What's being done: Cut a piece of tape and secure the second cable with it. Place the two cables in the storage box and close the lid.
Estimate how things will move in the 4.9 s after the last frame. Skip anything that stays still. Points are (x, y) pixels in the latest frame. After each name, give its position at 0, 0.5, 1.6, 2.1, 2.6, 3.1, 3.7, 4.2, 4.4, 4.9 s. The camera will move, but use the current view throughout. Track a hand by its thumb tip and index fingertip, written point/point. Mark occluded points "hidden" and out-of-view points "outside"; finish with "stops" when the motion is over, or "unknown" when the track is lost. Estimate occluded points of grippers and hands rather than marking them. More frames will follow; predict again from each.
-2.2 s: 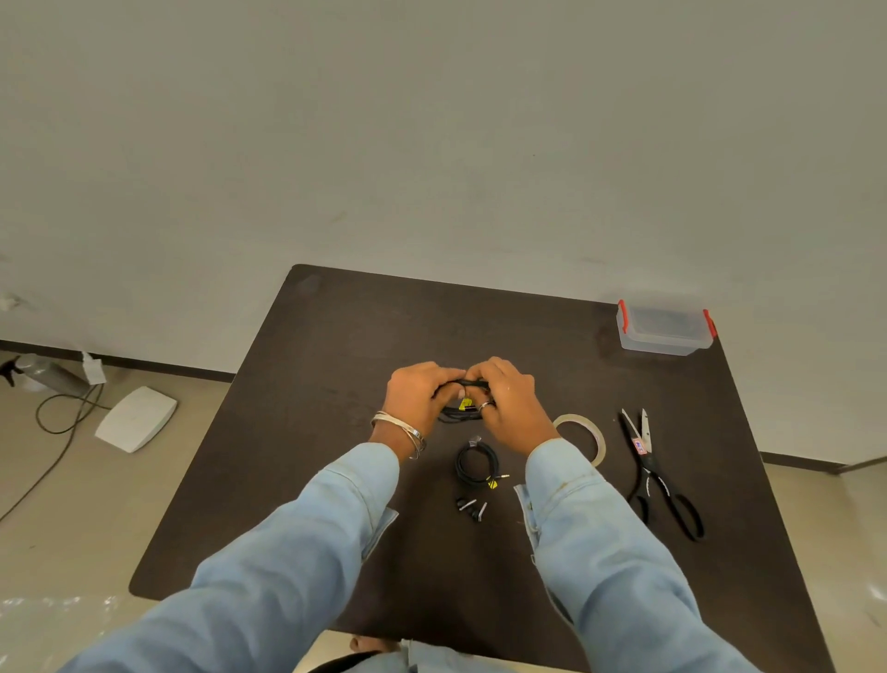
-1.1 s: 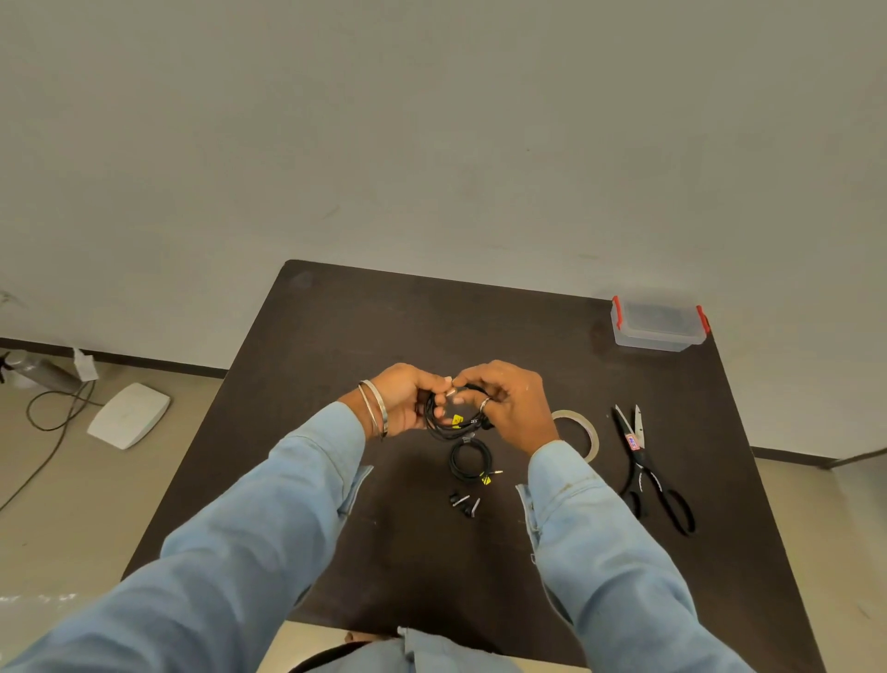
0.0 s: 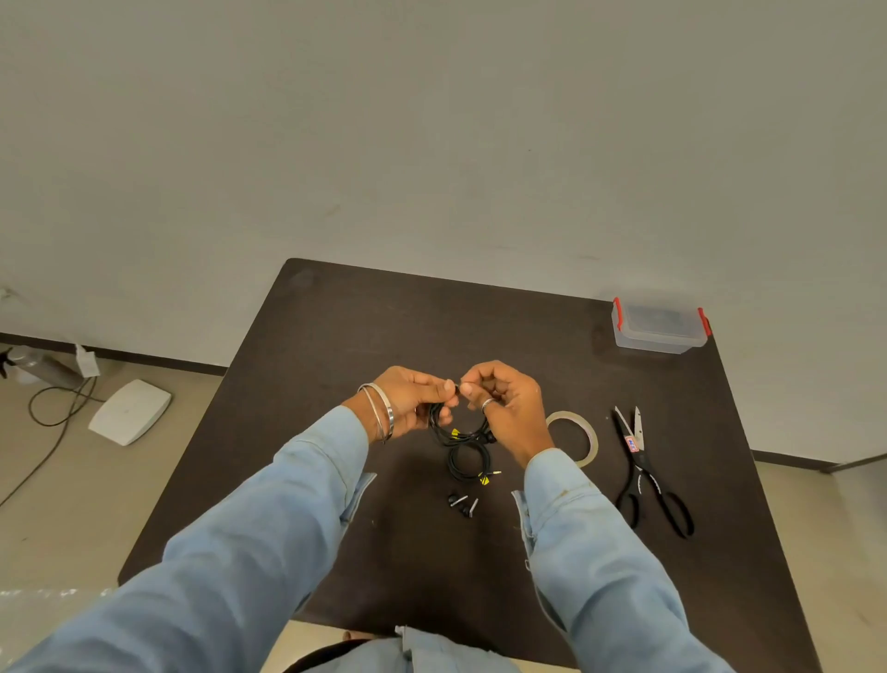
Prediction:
coiled black earphone cable with yellow tag: (460, 419) (457, 415) (455, 406) (449, 415) (445, 420) (419, 423) (395, 459) (390, 471) stops
left hand: (455, 390)/(459, 397) (452, 398)/(456, 389) (435, 378)/(439, 378) (444, 400)/(443, 408) (438, 411)/(438, 399) (408, 413)/(414, 385) (372, 449)/(376, 448) (355, 450)/(361, 437) (382, 409)/(397, 401) (590, 350)/(591, 344)
right hand: (465, 388)/(463, 383) (467, 380)/(462, 389) (459, 394)/(463, 360) (448, 401)/(444, 382) (441, 398)/(445, 392) (431, 397)/(424, 395) (402, 442)/(407, 449) (436, 447)/(424, 441) (509, 417)/(497, 415) (711, 362)/(708, 363)

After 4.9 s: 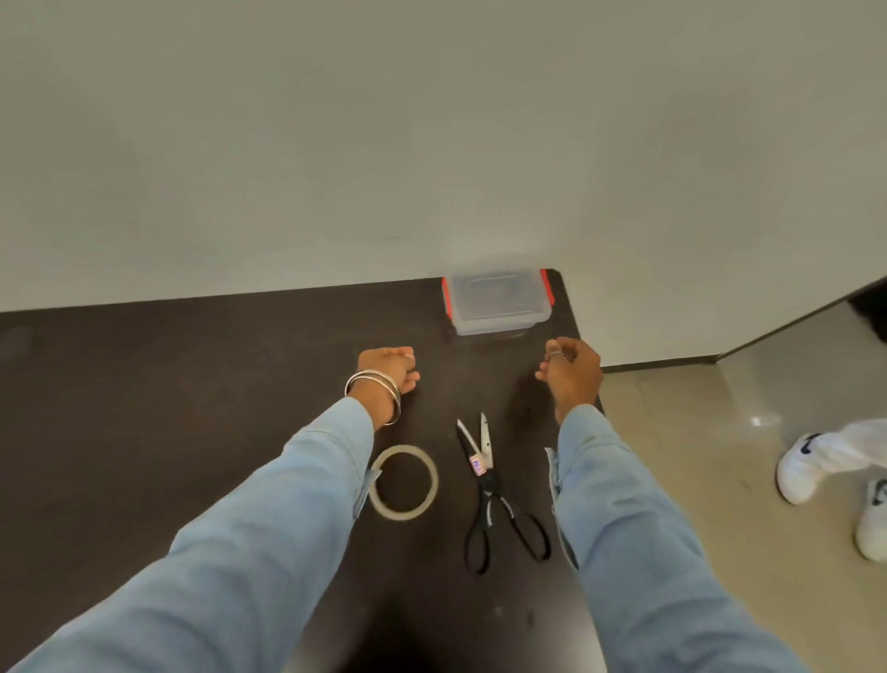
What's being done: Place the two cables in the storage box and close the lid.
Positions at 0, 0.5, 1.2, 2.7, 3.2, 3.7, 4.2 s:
clear plastic storage box with red latches: (498, 307) (486, 309) (213, 439) (200, 475) (183, 479) stops
clear plastic box lid: (498, 294) (486, 299) (212, 432) (204, 466) (205, 423) (333, 407) (327, 414)
left hand: (411, 362)/(415, 352) (442, 313)/(440, 308) (140, 440)/(140, 443) (124, 506)/(139, 486) (70, 479)/(116, 487) (113, 500)/(122, 487) (149, 589)/(147, 556)
right hand: (552, 345)/(552, 343) (526, 304)/(535, 302) (270, 429)/(281, 427) (243, 467)/(267, 453) (260, 449)/(266, 432) (358, 497)/(344, 469) (277, 544)/(297, 517)

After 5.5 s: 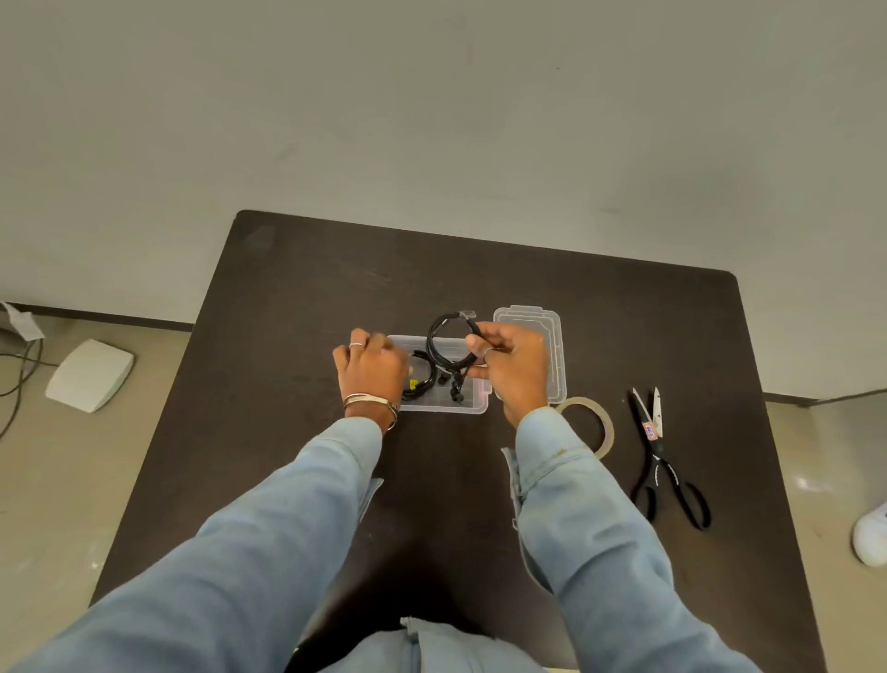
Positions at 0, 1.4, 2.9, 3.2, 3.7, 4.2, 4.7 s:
clear plastic box lid: (534, 351) (532, 356) (426, 361) (436, 367) stops
left hand: (403, 361)/(399, 358) (521, 318)/(516, 315) (394, 342)/(387, 332) (399, 360)/(386, 334) (392, 371)/(378, 343) (391, 369)/(375, 363) (380, 356)/(373, 369)
right hand: (472, 342)/(472, 329) (578, 362)/(579, 350) (473, 366)/(487, 352) (486, 364)/(493, 353) (483, 376)/(491, 362) (480, 378)/(484, 376) (493, 372)/(497, 366)

